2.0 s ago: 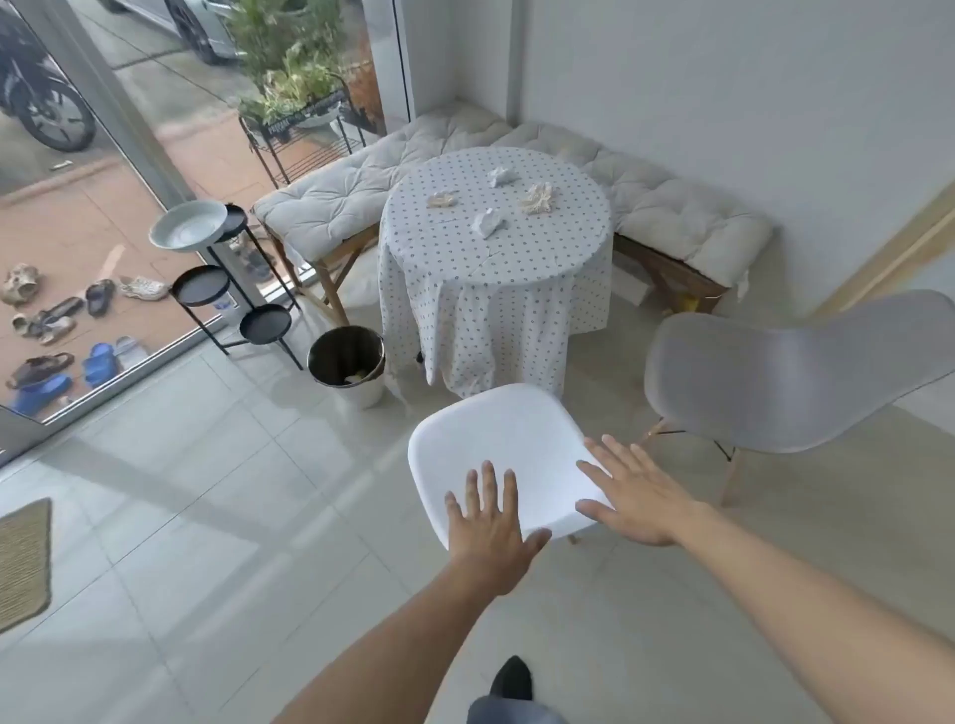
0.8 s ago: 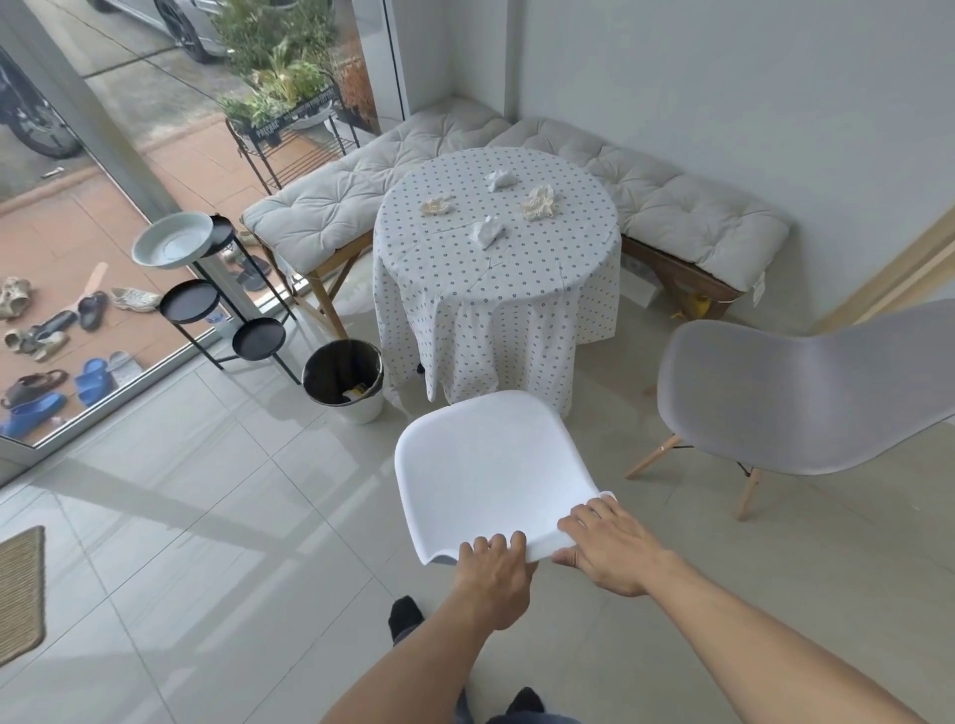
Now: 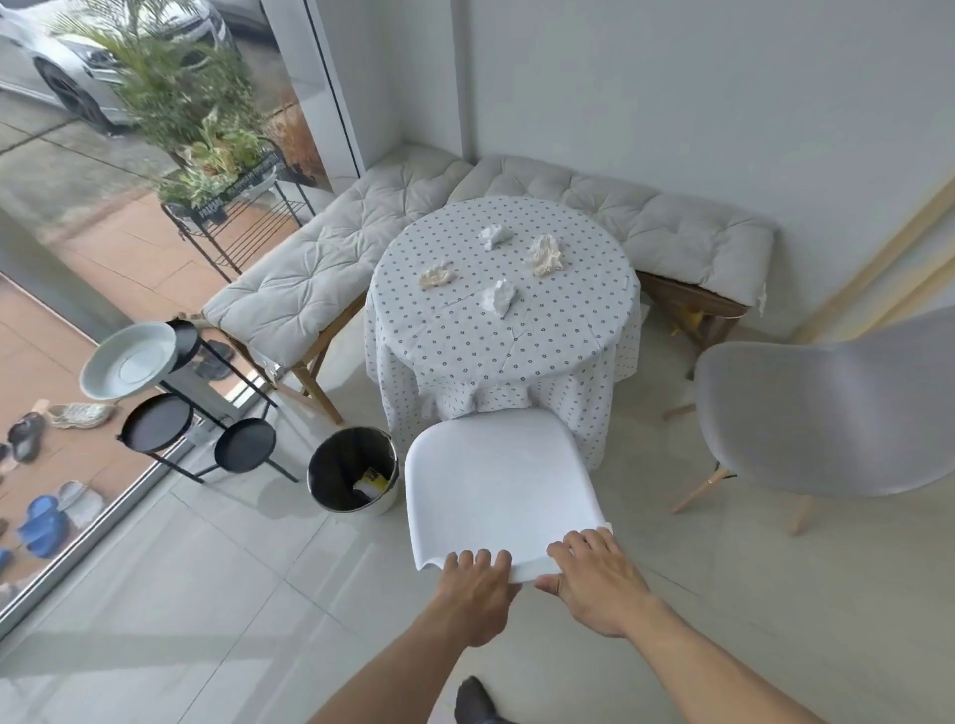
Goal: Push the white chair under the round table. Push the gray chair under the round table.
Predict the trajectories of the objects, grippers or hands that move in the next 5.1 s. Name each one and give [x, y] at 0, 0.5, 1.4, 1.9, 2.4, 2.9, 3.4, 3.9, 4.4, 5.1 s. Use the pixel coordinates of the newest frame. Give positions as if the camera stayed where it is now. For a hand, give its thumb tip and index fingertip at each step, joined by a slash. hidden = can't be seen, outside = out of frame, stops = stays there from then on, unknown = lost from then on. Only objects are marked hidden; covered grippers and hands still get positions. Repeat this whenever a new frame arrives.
white chair: [501, 496] [474, 445] [484, 441] stops
left hand: [512, 579]/[493, 569] [435, 493]/[430, 484] [431, 449]/[428, 419] [573, 440]/[562, 394] [863, 508]/[838, 442] outside outside outside/[914, 353] outside outside
right hand: [537, 572]/[562, 560] [458, 489]/[491, 492] [482, 453]/[503, 434] [633, 449]/[657, 419] outside outside outside outside outside outside

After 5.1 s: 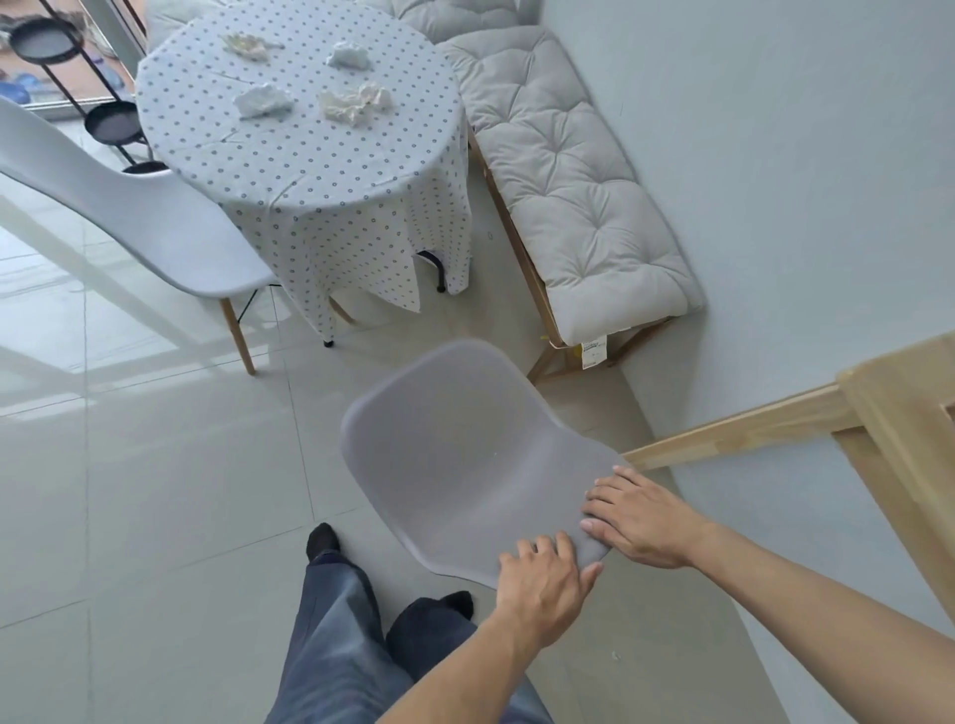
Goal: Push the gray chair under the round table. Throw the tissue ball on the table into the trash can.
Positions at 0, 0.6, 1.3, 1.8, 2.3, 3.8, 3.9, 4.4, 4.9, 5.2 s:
gray chair: [477, 466] [449, 416] [409, 327] [412, 289] [414, 284] [402, 255] stops
oblong white tissue ball: [263, 102] [263, 102] [263, 102] [263, 102] [263, 102] [263, 102] [263, 102] [275, 99] [247, 81] [231, 70]
left hand: [599, 567]/[555, 557] [540, 495]/[503, 491] [447, 359]/[424, 368] [466, 297]/[441, 311] [478, 276]/[444, 287] [218, 55]/[211, 56] [223, 48]/[216, 49] [256, 83]/[262, 71] [232, 79]/[246, 86] [211, 44]/[219, 46]
right hand: [586, 520]/[593, 520] [538, 455]/[547, 460] [457, 348]/[474, 346] [474, 283]/[491, 289] [485, 265]/[494, 264] [310, 85]/[329, 80] [320, 89]/[337, 80] [339, 120]/[337, 113] [329, 47]/[327, 46] [335, 46]/[334, 48]

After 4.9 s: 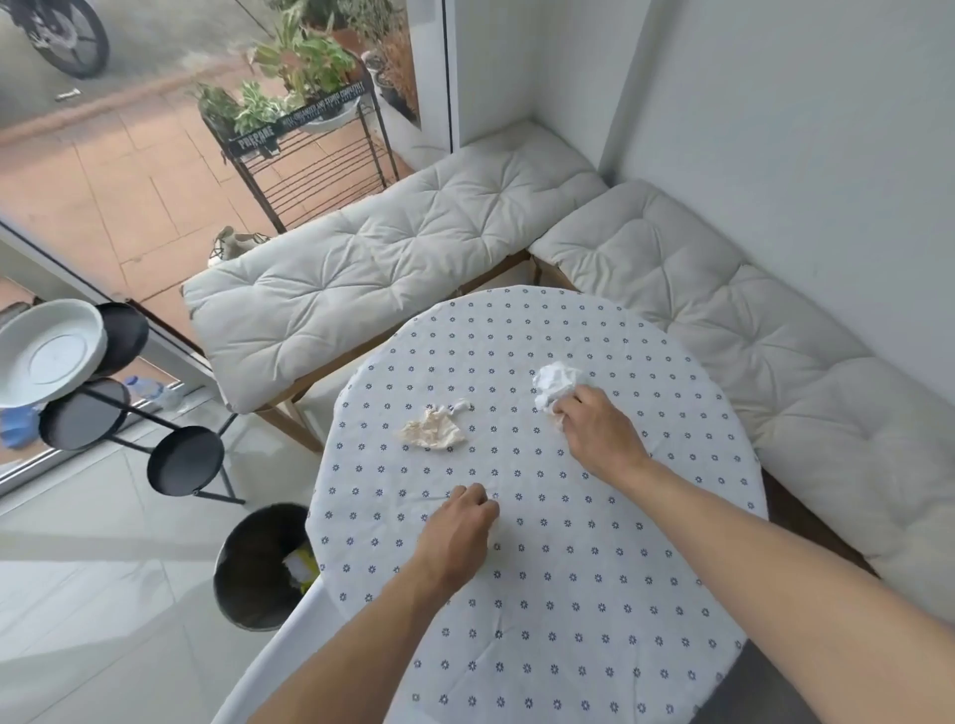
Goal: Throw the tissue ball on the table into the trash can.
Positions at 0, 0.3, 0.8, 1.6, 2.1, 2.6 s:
small beige tissue ball: [434, 427] [434, 427] [444, 423] [210, 506] [159, 572] [241, 571]
oblong white tissue ball: [463, 493] [429, 480] hidden hidden [172, 581] [255, 592]
round white tissue ball: [555, 385] [547, 372] [536, 423] [286, 454] [241, 552] [270, 571]
left hand: [464, 523]/[481, 520] [412, 477]/[423, 472] [440, 449]/[445, 409] [192, 530]/[206, 521] [146, 587]/[160, 578] [237, 567]/[234, 561]
right hand: [572, 418]/[563, 413] [553, 392]/[546, 390] [545, 436]/[535, 433] [292, 452]/[279, 457] [252, 551]/[239, 554] [272, 581]/[273, 550]

